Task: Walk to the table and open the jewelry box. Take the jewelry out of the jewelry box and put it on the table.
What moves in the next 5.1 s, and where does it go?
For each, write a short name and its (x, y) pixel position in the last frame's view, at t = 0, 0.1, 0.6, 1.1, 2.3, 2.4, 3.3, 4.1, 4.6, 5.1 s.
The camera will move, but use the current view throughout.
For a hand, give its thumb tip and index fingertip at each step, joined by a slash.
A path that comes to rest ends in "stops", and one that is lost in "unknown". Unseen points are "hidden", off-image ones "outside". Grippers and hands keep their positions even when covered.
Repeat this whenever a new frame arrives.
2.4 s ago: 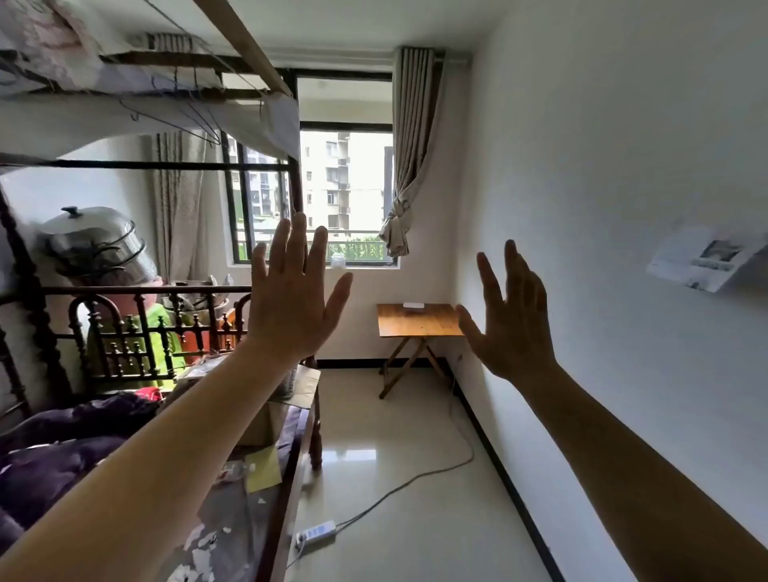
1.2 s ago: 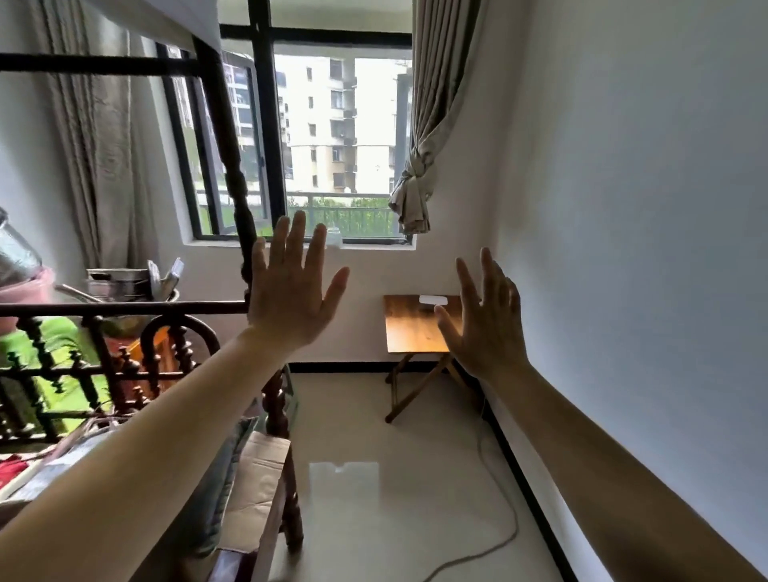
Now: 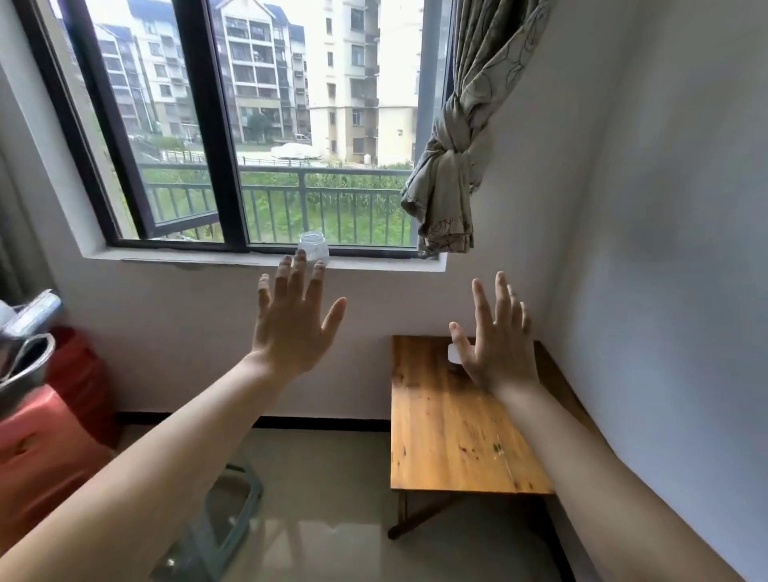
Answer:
clear jewelry box with white lid: (455, 355) (455, 355) (455, 355) (455, 355) (474, 365) (472, 367) (472, 362) (481, 361) stops
long silver pendant necklace: hidden hidden hidden hidden hidden hidden (464, 373) (461, 372) (463, 372) (481, 347)
left hand: (341, 297)/(318, 261) (341, 281)/(321, 252) (415, 238)/(414, 223) (475, 291)/(481, 283) (455, 373)/(470, 353) (453, 374)/(467, 357) (462, 348)/(466, 346) (452, 358)/(457, 357) (450, 367)/(453, 365) (458, 361)/(459, 365)
right hand: (455, 326)/(480, 282) (437, 308)/(457, 268) (463, 267)/(484, 242) (506, 305)/(532, 299) (475, 376)/(493, 383) (475, 377)/(490, 383) (475, 378)/(487, 387) (468, 374)/(466, 372) (463, 373)/(464, 373) (485, 349)/(485, 349)

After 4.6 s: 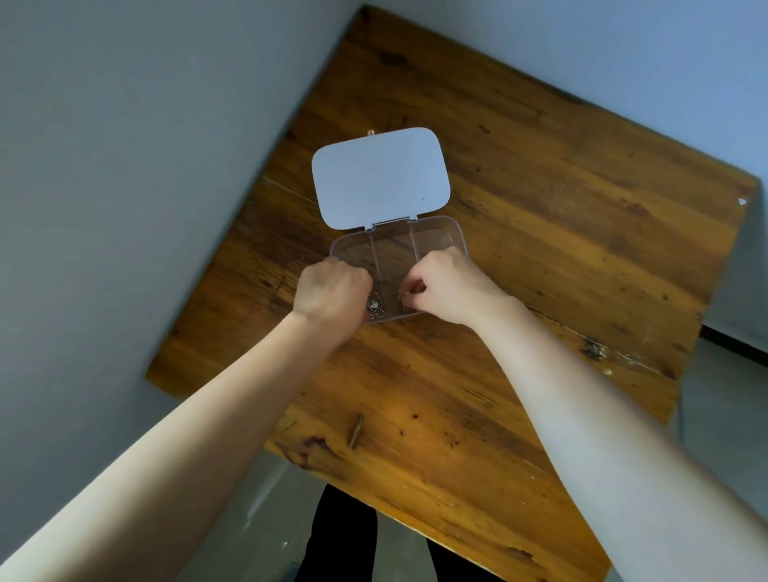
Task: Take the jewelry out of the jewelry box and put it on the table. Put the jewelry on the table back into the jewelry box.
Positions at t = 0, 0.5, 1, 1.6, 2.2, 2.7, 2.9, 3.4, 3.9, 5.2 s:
silver chain with round white charm: (374, 305) (406, 325) (444, 350) (399, 377) (374, 349) (374, 349) (374, 349) (374, 349) (374, 349) (403, 383)
long silver pendant necklace: (406, 296) (474, 263) (490, 359) (490, 365) hidden hidden hidden (489, 366) (489, 366) (490, 379)
gold chain with red flower charm: (412, 288) (412, 288) (412, 288) (412, 288) (412, 288) (416, 289) (417, 289) (423, 290) (566, 315) (532, 403)
left hand: (362, 307)/(354, 290) (373, 289)/(377, 287) (443, 356)/(442, 358) (380, 352)/(383, 354) (354, 322)/(335, 286) (353, 330)/(334, 288) (351, 330)/(332, 287) (357, 327)/(332, 287) (353, 336)/(329, 285) (393, 379)/(393, 377)
right hand: (406, 295)/(403, 291) (478, 248)/(478, 248) (501, 347)/(499, 348) (510, 346)/(502, 337) (442, 310)/(434, 294) (424, 285)/(407, 282) (419, 293)/(411, 288) (428, 263)/(423, 280) (580, 319)/(573, 326) (481, 400)/(483, 408)

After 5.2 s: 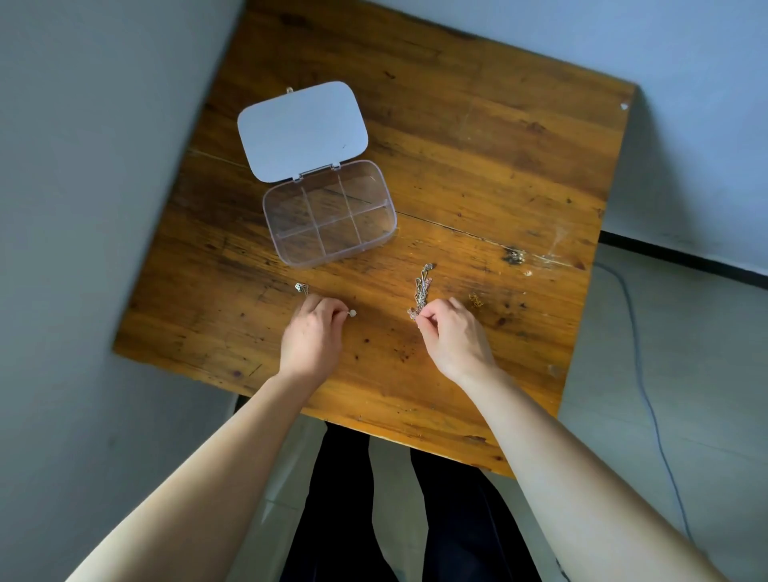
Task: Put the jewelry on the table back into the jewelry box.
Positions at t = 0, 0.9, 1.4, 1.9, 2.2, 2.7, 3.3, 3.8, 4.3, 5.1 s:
silver chain with round white charm: (349, 312) (294, 234) (274, 208) (281, 227) (294, 240) (297, 249) stops
long silver pendant necklace: (421, 292) (410, 274) (346, 170) (291, 132) (277, 132) (325, 211) stops
short silver chain with metal charm: (300, 288) (300, 288) (300, 288) (300, 288) (300, 288) (300, 288) (300, 288) (319, 268) (339, 247) (336, 238)
left hand: (338, 308)/(340, 309) (272, 224)/(278, 217) (240, 176)/(247, 172) (266, 214)/(265, 209) (282, 235)/(282, 228) (278, 250)/(280, 245) (245, 314)/(261, 285) (239, 316)/(262, 289) (241, 317)/(263, 289) (265, 310)/(275, 291)
right hand: (420, 314)/(424, 321) (415, 224)/(418, 211) (358, 116)/(346, 92) (300, 75)/(284, 48) (273, 54)/(254, 20) (325, 190)/(317, 185) (322, 325)/(323, 286) (327, 318)/(329, 309) (356, 241)/(353, 230) (369, 232)/(358, 220)

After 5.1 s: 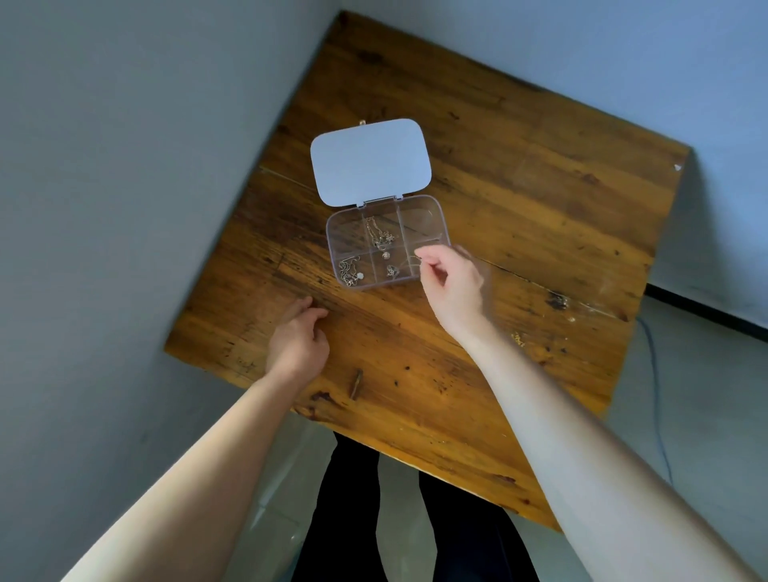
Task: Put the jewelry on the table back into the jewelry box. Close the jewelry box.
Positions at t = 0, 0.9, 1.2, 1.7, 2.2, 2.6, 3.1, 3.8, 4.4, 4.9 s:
clear jewelry box with white lid: (379, 199) (379, 199) (379, 199) (379, 199) (379, 199) (379, 199) (379, 199) (378, 198) (387, 214) (391, 243)
gold chain with red flower charm: (517, 338) hidden hidden hidden (527, 358) (593, 223) (578, 214) (569, 210) stops
left hand: (315, 327)/(324, 308) (333, 341)/(328, 310) (343, 309)/(321, 268) (370, 341)/(360, 314) (444, 322)/(449, 293) (450, 305)/(452, 287) (451, 302)/(454, 289) (326, 176)/(303, 171) (324, 194)/(319, 189) (332, 273)/(333, 254)
right hand: (427, 265)/(418, 252) (395, 237)/(395, 216) (396, 258)/(382, 251) (482, 307)/(503, 288) (506, 356)/(507, 348) (566, 225)/(564, 219) (554, 232)/(566, 206) (424, 163)/(446, 143) (437, 180)/(441, 173) (462, 246)/(446, 230)

